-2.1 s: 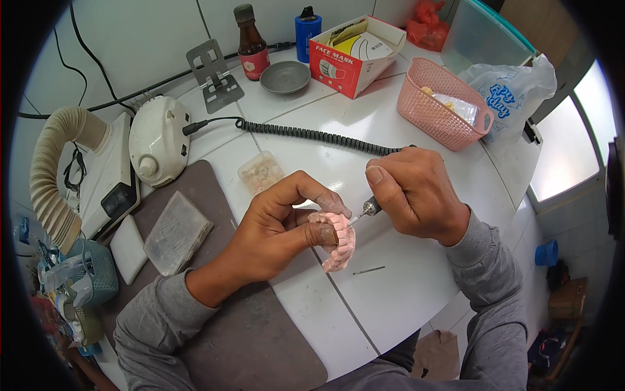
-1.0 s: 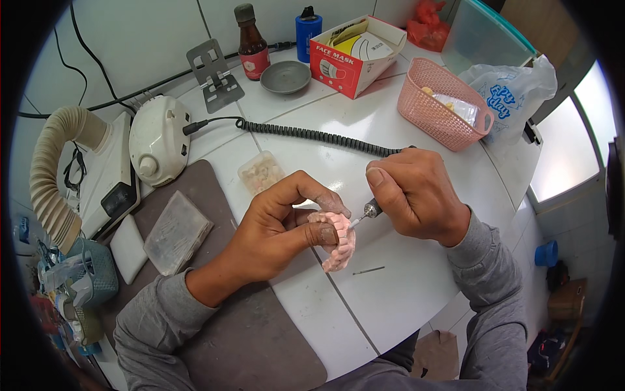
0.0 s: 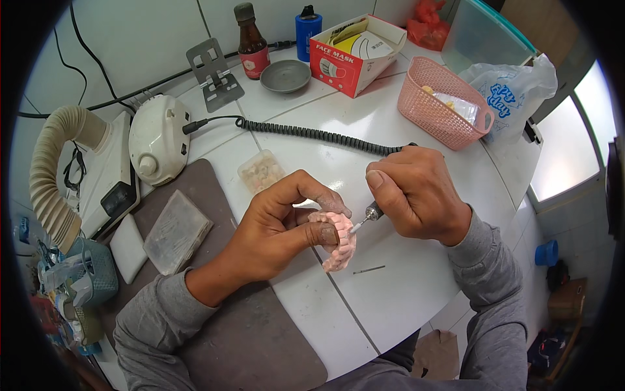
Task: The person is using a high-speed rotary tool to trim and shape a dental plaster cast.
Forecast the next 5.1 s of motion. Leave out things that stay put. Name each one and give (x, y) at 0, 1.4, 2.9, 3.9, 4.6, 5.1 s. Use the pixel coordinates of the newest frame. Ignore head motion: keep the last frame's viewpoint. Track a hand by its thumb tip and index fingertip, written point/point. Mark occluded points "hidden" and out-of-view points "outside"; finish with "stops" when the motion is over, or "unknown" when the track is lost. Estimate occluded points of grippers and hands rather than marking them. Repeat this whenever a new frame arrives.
pink dental plaster cast: (343, 238) (343, 237) (338, 224) stops
rotary tool handpiece with coiled cord: (375, 211) (374, 204) (370, 199) hidden (371, 200) (371, 200)
right hand: (373, 177)/(388, 195) (373, 171)/(386, 192) (373, 164)/(382, 190) unknown

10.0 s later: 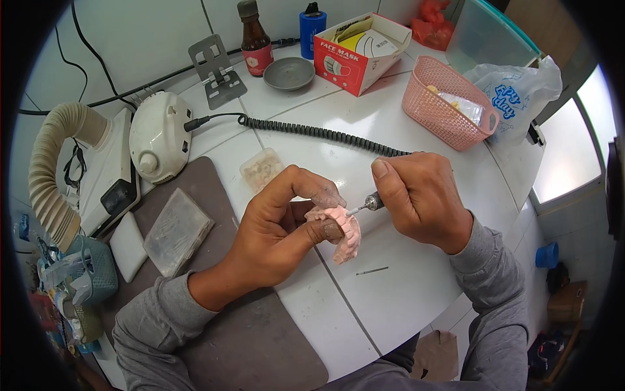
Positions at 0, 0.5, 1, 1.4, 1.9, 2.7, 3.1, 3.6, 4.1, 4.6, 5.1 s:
pink dental plaster cast: (346, 228) (345, 227) (345, 228) (346, 228) (345, 227) (345, 227) (346, 227) (345, 226) (340, 222) (335, 210) (340, 207)
rotary tool handpiece with coiled cord: (375, 201) (376, 201) (379, 199) (377, 202) (376, 202) (376, 201) (376, 200) (375, 197) (382, 179) (379, 181) (377, 186)
left hand: (339, 226)/(326, 203) (338, 227)/(327, 202) (338, 227)/(327, 202) (338, 227)/(327, 202) (338, 227)/(327, 203) (339, 227)/(328, 203) (339, 227)/(328, 203) (337, 228)/(330, 205) (331, 222)/(341, 205) (324, 216)/(328, 192) (332, 224)/(331, 188)
right hand: (377, 167)/(387, 192) (379, 168)/(389, 192) (381, 163)/(389, 190) (378, 167)/(388, 192) (378, 168)/(388, 193) (377, 169)/(388, 192) (377, 168)/(388, 194) (377, 165)/(389, 190) (387, 146)/(392, 174) (384, 148)/(393, 175) (382, 152)/(392, 179)

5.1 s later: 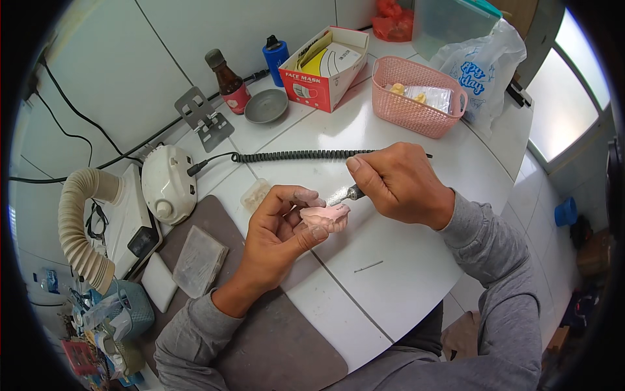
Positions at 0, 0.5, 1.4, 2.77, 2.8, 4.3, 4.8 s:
rotary tool handpiece with coiled cord: (356, 192) (352, 199) hidden (348, 206) stops
left hand: (322, 232)/(316, 203) (328, 238)/(326, 206) (329, 241)/(328, 209) stops
right hand: (353, 162)/(371, 182) (347, 174)/(365, 189) unknown

